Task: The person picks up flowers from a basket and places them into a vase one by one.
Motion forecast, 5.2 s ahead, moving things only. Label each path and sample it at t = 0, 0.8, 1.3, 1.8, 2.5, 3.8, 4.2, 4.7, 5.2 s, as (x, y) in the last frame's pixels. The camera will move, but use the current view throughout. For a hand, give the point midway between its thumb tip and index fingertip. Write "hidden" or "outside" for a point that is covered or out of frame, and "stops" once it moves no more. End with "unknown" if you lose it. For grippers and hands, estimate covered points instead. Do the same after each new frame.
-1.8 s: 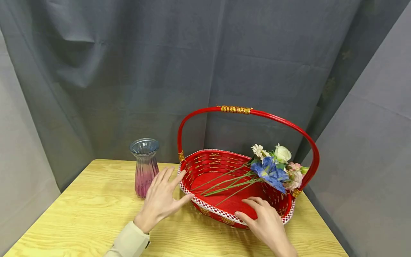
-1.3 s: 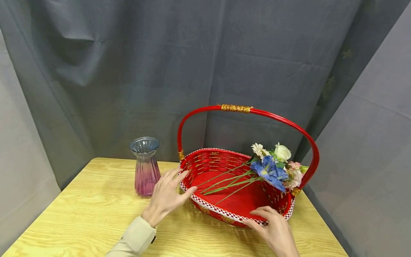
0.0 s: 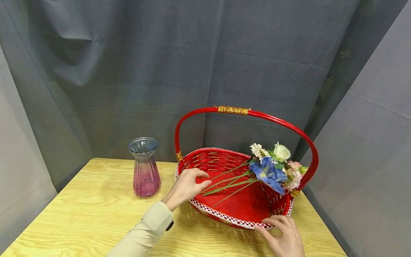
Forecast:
blue iris flower: (267, 173) (267, 173) (267, 173) (267, 173) (267, 173) (268, 168) (267, 165) (258, 166) (245, 162)
left hand: (216, 178) (232, 174) (244, 172) (251, 178) (254, 184) (254, 177) (250, 169) (240, 169) (230, 166)

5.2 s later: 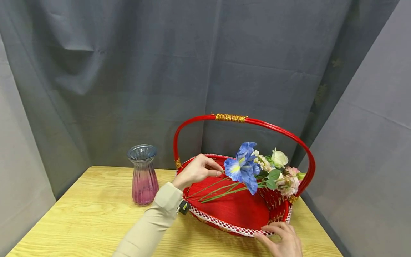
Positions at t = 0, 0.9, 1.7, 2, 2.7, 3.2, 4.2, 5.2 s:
blue iris flower: (243, 168) (223, 149) (187, 119) (182, 110) (173, 106) (161, 111) (148, 119) (151, 133)
left hand: (228, 172) (214, 162) (188, 139) (183, 129) (175, 123) (164, 129) (154, 138) (166, 135)

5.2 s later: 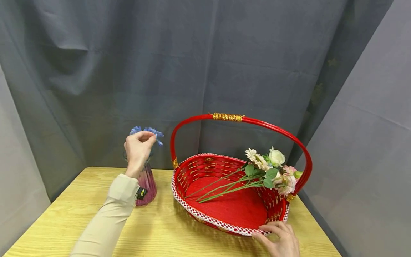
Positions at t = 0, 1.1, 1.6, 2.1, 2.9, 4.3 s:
blue iris flower: (148, 133) (148, 142) stops
white daisy flower: (255, 158) (255, 158) (255, 158) (255, 158) (256, 159) (263, 149)
left hand: (162, 135) (206, 150) (225, 160) (233, 169) (235, 175) (234, 160)

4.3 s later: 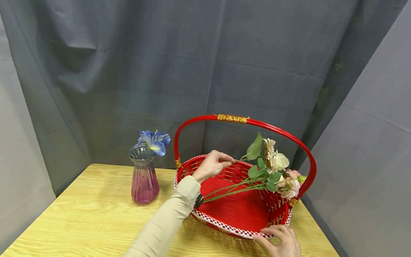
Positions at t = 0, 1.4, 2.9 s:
white daisy flower: (267, 152) (237, 149) (212, 91)
left hand: (238, 162) (209, 165) (189, 117)

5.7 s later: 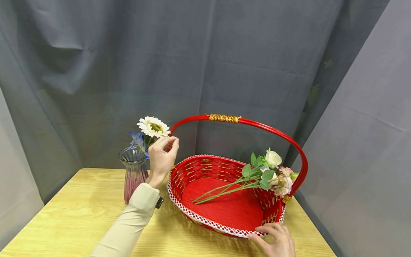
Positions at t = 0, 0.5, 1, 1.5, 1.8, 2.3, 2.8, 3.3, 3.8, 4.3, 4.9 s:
pink rose stem with bud: (286, 171) (286, 171) (286, 171) (286, 171) (286, 171) (286, 171) (285, 173) (286, 164) (287, 151) (288, 148) (286, 146)
left hand: (185, 139) (205, 151) (221, 152) (236, 173) (238, 177) (239, 181) (238, 179) (239, 176) (237, 168) (238, 159) (234, 155)

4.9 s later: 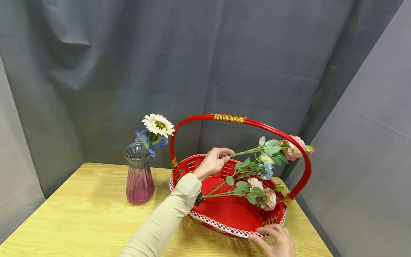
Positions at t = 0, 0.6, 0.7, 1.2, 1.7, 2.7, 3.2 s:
pink rose stem with bud: (290, 148) (272, 148) (269, 149) (259, 157) (250, 155) (222, 107) (226, 85)
left hand: (237, 156) (222, 158) (219, 159) (204, 164) (196, 167) (176, 143) (177, 127)

